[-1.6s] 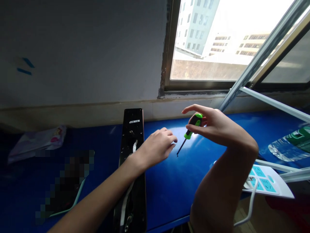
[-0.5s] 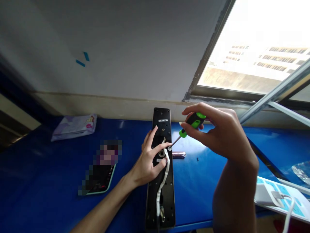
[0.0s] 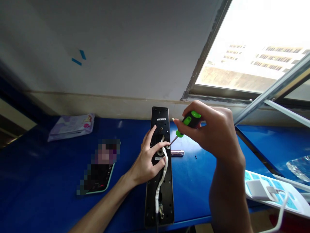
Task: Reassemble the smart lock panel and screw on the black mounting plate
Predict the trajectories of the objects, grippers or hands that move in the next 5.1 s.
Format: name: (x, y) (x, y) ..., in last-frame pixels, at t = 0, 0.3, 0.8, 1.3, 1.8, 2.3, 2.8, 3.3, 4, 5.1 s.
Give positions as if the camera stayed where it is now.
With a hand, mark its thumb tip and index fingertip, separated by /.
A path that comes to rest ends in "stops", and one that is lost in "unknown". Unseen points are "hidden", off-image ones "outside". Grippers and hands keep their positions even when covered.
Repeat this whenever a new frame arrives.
left hand: (163, 158)/(168, 143) (166, 156)/(168, 144) (166, 150)/(167, 138) (165, 148)/(163, 135) (165, 151)/(163, 134) (166, 151)/(163, 135) (166, 150)/(163, 135) (165, 148)/(162, 133) stops
right hand: (176, 121)/(184, 122) (176, 119)/(186, 125) (170, 117)/(174, 117) (176, 115)/(175, 117) (178, 117)/(171, 115) (179, 119)/(173, 115) (176, 117)/(171, 113) (175, 116)/(173, 115) (180, 122)/(169, 108) (174, 121)/(171, 114)

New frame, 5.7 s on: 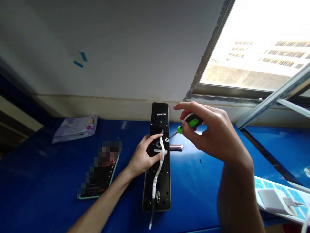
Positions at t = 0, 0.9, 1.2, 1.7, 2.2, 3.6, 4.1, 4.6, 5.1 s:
green and black screwdriver: (185, 127) (233, 125) (240, 127) (247, 131) (245, 130) (160, 124) (160, 127) (163, 131) (163, 132)
left hand: (163, 152)/(162, 136) (189, 144)/(192, 146) (206, 150)/(205, 151) (198, 157)/(202, 160) (197, 157)/(203, 159) (149, 150)/(154, 145) (157, 152)/(154, 134) stops
right hand: (182, 124)/(173, 111) (233, 122)/(224, 105) (239, 125)/(228, 111) (246, 126)/(236, 115) (244, 128)/(234, 116) (152, 128)/(151, 115) (142, 120)/(158, 127) (151, 123)/(154, 126) (149, 126)/(152, 126)

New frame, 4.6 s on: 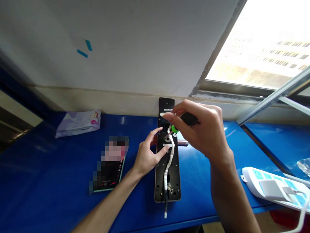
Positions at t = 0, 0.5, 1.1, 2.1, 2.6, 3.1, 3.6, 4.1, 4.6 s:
right hand: (170, 116)/(172, 119) (169, 118)/(171, 119) (172, 116)/(172, 118) (170, 117)/(169, 117) (170, 118)/(169, 120) (169, 120)/(167, 117) (171, 120)/(167, 116) (174, 119)/(170, 114) (177, 120)/(169, 114)

